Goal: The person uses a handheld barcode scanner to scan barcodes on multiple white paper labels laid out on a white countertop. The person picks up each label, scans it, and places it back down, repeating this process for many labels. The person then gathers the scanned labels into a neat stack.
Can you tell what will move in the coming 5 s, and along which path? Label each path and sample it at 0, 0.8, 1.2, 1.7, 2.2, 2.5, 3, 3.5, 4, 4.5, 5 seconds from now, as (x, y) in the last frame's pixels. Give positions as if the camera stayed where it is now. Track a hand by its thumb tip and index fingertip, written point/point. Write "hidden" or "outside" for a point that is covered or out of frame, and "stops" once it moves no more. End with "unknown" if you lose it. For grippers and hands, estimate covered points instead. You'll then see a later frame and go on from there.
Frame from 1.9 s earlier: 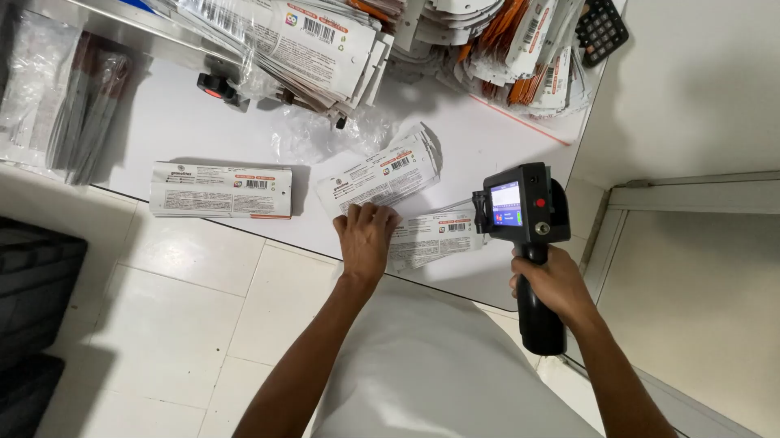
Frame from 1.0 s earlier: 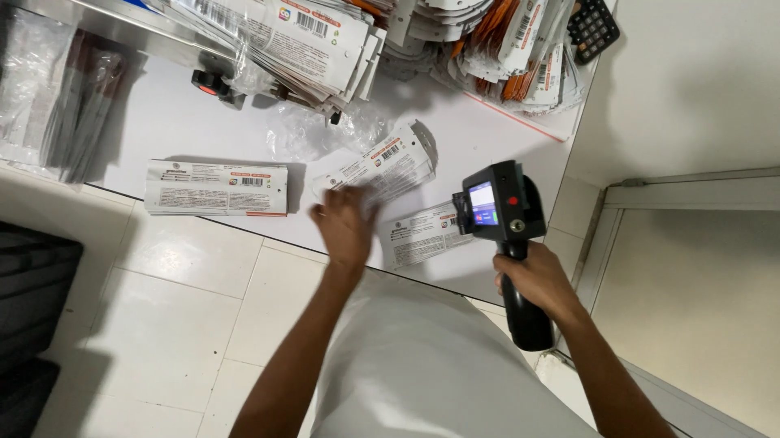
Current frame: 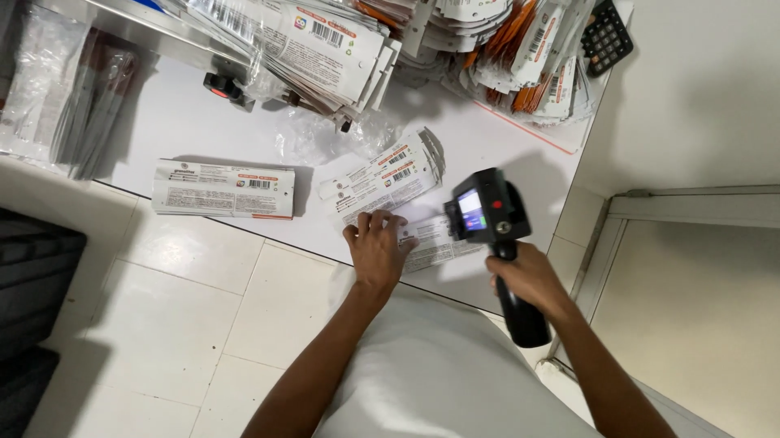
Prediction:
black handheld barcode scanner: (501, 236) (545, 238) (537, 242) (486, 236) (482, 234) (532, 225) (513, 235) (529, 233) (492, 243) (526, 237) (526, 227)
white barcode label: (434, 241) (440, 239) (413, 202) (376, 183) hidden hidden hidden hidden hidden hidden hidden
white barcode label: hidden hidden (438, 239) (420, 192) (393, 188) (393, 188) (393, 188) hidden hidden hidden hidden
white barcode label: hidden hidden hidden hidden (435, 242) (433, 228) (373, 196) (373, 196) (373, 196) hidden hidden
white barcode label: hidden hidden hidden hidden hidden hidden (435, 230) (438, 231) (435, 238) (392, 186) (379, 185)
left hand: (411, 243)/(401, 226) (411, 239)/(395, 233) (380, 207)/(377, 204) (391, 220)/(383, 202) (399, 234)/(394, 229) (394, 230)/(393, 227) (416, 234)/(396, 210) (421, 248)/(419, 229) (411, 243)/(406, 226) (368, 213)/(358, 190) (402, 230)/(397, 230)
right hand: (479, 263)/(488, 276) (516, 264)/(522, 274) (511, 272)/(517, 282) (467, 265)/(475, 277) (461, 260)/(473, 271) (509, 249)/(516, 263) (487, 263)/(496, 276) (505, 261)/(513, 275) (471, 272)/(480, 279) (505, 261)/(511, 275) (503, 252)/(514, 265)

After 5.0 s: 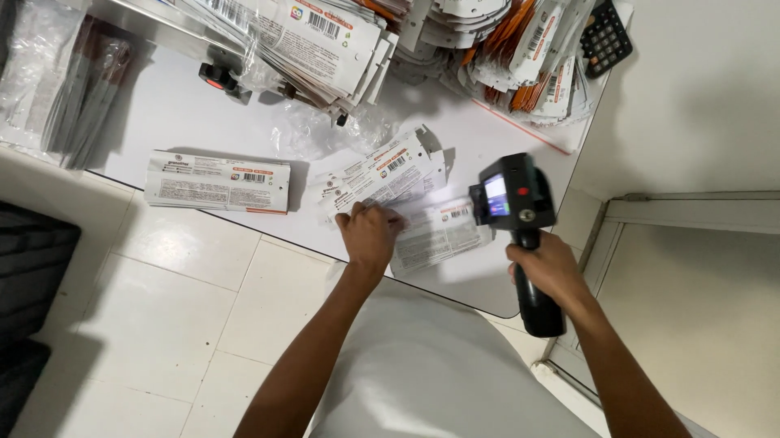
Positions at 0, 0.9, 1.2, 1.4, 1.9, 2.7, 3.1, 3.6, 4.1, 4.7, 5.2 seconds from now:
black handheld barcode scanner: (524, 226) (491, 237) (521, 226) (510, 232) (530, 228) (501, 237) (514, 228) (508, 225) (481, 239) (487, 242) (525, 229)
white barcode label: (435, 227) (378, 192) (378, 192) hidden hidden hidden hidden hidden hidden hidden hidden
white barcode label: hidden (434, 241) (434, 231) (390, 188) (381, 188) hidden hidden hidden hidden hidden hidden
white barcode label: hidden hidden hidden (433, 242) (424, 217) (381, 188) hidden hidden hidden hidden hidden
white barcode label: hidden hidden hidden hidden hidden (433, 244) (436, 241) (434, 237) (376, 205) hidden hidden
white barcode label: hidden hidden hidden hidden hidden hidden hidden hidden hidden (435, 246) (396, 198)
left hand: (400, 227)/(395, 226) (404, 232)/(397, 219) (394, 228)/(394, 227) (363, 202)/(353, 179) (386, 219)/(377, 219) (387, 219)/(373, 203) (405, 240)/(397, 235) (399, 235)/(394, 233) (405, 240)/(397, 235) (406, 240)/(394, 223) (361, 208)/(354, 192)
right hand: (501, 251)/(511, 264) (470, 265)/(480, 278) (498, 251)/(508, 266) (486, 260)/(497, 277) (507, 253)/(514, 270) (481, 264)/(490, 278) (494, 255)/(506, 268) (489, 253)/(503, 262) (463, 267)/(475, 278) (466, 267)/(480, 284) (502, 254)/(515, 272)

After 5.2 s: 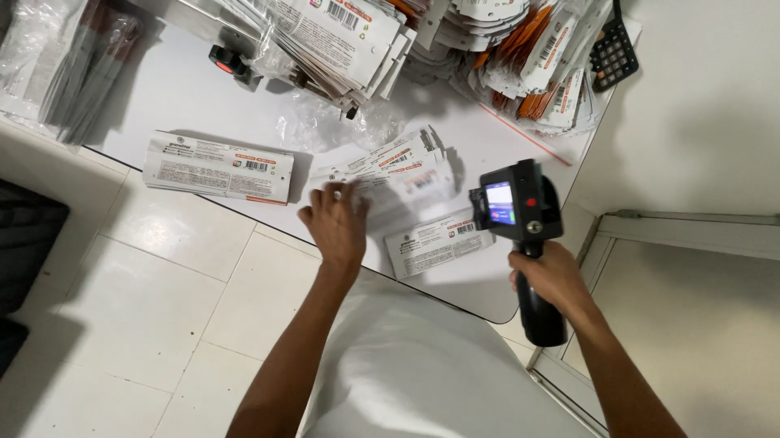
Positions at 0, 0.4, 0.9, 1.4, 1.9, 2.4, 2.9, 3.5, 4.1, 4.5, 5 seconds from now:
black handheld barcode scanner: (526, 234) (501, 240) (516, 243) (521, 236) (486, 246) (539, 230) (540, 236) (506, 236) (497, 240) (539, 236) (489, 241)
white barcode label: (439, 242) (437, 242) (392, 192) (381, 196) hidden hidden hidden hidden hidden hidden hidden
white barcode label: hidden hidden (438, 246) (436, 238) (388, 207) hidden hidden hidden hidden hidden hidden
white barcode label: hidden hidden hidden hidden (438, 244) (442, 238) (438, 234) (394, 198) hidden hidden hidden
white barcode label: hidden hidden hidden hidden hidden hidden hidden hidden (436, 250) (437, 242) (402, 192)
left hand: (363, 202)/(357, 186) (406, 237)/(400, 235) (351, 202)/(345, 189) (398, 237)/(394, 238) (407, 243)/(400, 234) (395, 234)/(395, 233) (397, 227)/(397, 226) (403, 234)/(402, 235) (411, 250)/(400, 237) (396, 235)/(394, 236) (430, 274)/(413, 218)
right hand: (502, 256)/(513, 275) (479, 266)/(491, 279) (491, 270)/(501, 286) (498, 261)/(509, 272) (469, 276)/(479, 286) (515, 254)/(523, 264) (516, 258)/(520, 272) (487, 262)/(496, 274) (479, 264)/(492, 278) (512, 255)/(522, 269) (474, 269)/(485, 280)

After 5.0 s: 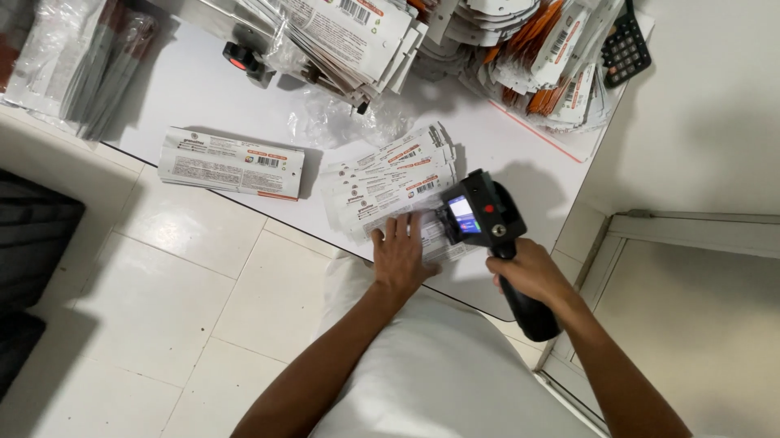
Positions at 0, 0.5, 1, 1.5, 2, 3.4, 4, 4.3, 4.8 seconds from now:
black handheld barcode scanner: (497, 237) (564, 242) (564, 253) (554, 254) (530, 249) (537, 237) (526, 244) (490, 241) (555, 242)
white barcode label: (441, 242) (442, 233) (460, 237) (443, 239) (396, 181) hidden hidden hidden hidden
white barcode label: hidden hidden hidden hidden hidden (445, 238) (409, 187) stops
left hand: (438, 271)/(421, 215) (412, 261)/(415, 217) (498, 337)/(514, 258) (412, 233)/(398, 224) (384, 197)/(382, 178) (411, 232)/(404, 221) (372, 176)/(371, 162) (415, 237)/(407, 223) (411, 234)/(408, 225)
right hand: (482, 265)/(493, 276) (534, 260)/(540, 274) (539, 273)/(538, 285) (527, 277)/(529, 285) (500, 272)/(505, 282) (513, 258)/(517, 269) (499, 265)/(503, 275) (467, 264)/(472, 275) (531, 265)/(533, 272)

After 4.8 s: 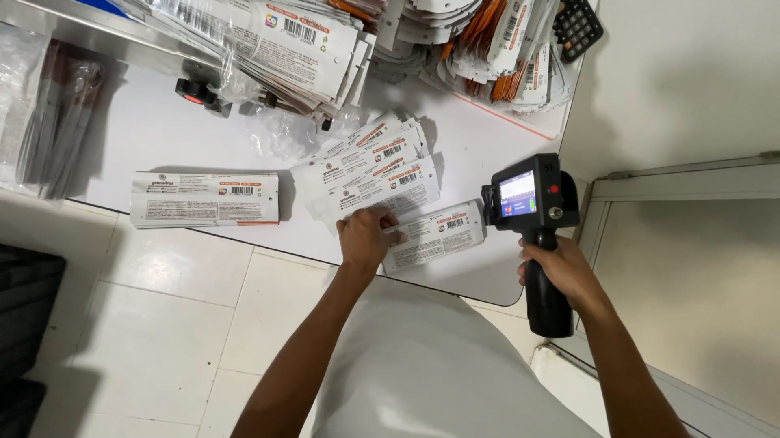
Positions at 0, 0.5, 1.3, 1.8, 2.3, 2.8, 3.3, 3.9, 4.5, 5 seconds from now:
black handheld barcode scanner: (537, 226) (526, 232) (529, 229) (489, 232) (503, 234) (513, 223) (470, 239) (530, 229) (487, 234) (533, 225)
white barcode label: (433, 236) (388, 191) (381, 190) hidden hidden hidden hidden hidden hidden hidden
white barcode label: hidden (430, 238) (414, 206) (383, 193) hidden hidden hidden hidden hidden hidden
white barcode label: hidden hidden (432, 241) (431, 238) (387, 192) (382, 194) hidden hidden hidden hidden
white barcode label: hidden hidden hidden hidden (430, 243) (430, 233) (378, 196) hidden hidden hidden
white barcode label: hidden hidden hidden hidden hidden hidden (429, 241) (419, 216) (382, 190) hidden
left hand: (398, 238)/(394, 230) (349, 195)/(345, 173) (373, 213)/(373, 208) (402, 238)/(396, 232) (380, 213)/(370, 194) (389, 236)/(389, 235) (401, 247)/(387, 226) (379, 224)/(377, 222) (399, 248)/(390, 238) (390, 237)/(387, 234)
right hand: (517, 252)/(521, 258) (504, 258)/(509, 267) (505, 251)/(510, 265) (470, 258)/(477, 267) (480, 258)/(487, 268) (490, 250)/(502, 260) (453, 268)/(464, 278) (506, 251)/(514, 262) (470, 261)/(481, 269) (511, 251)/(517, 262)

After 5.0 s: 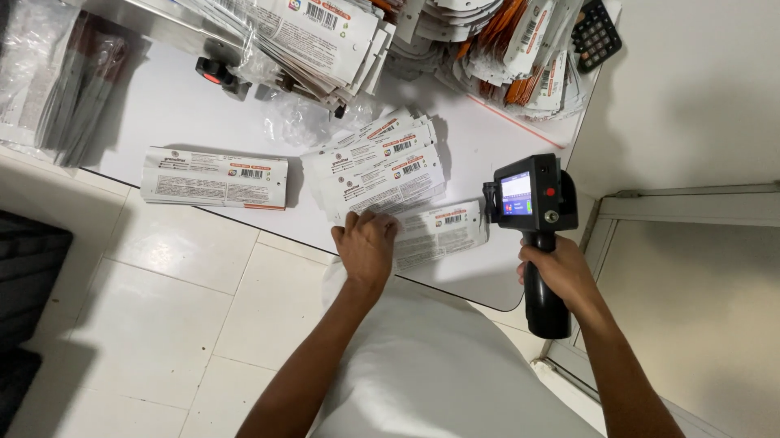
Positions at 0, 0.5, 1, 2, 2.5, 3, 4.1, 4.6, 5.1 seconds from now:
black handheld barcode scanner: (537, 227) (475, 240) (531, 235) (523, 229) (538, 230) (497, 237) (535, 235) (514, 241) (517, 233)
white barcode label: (435, 232) (382, 186) (382, 186) hidden hidden hidden hidden hidden hidden
white barcode label: hidden (431, 238) (435, 237) (433, 236) (434, 233) (389, 184) hidden hidden hidden
white barcode label: hidden hidden hidden hidden hidden hidden (436, 238) (372, 163) (371, 170)
left hand: (394, 231)/(391, 228) (404, 244)/(395, 233) (398, 246)/(391, 230) (399, 242)/(395, 238) (397, 234)/(394, 233) (404, 231)/(400, 231) (400, 246)/(390, 232) (380, 215)/(370, 205) (402, 249)/(391, 224)
right hand: (513, 251)/(519, 263) (456, 266)/(466, 275) (508, 258)/(515, 268) (503, 251)/(508, 261) (514, 254)/(518, 260) (475, 263)/(480, 274) (510, 257)/(513, 270) (489, 266)/(495, 276) (496, 260)/(505, 270)

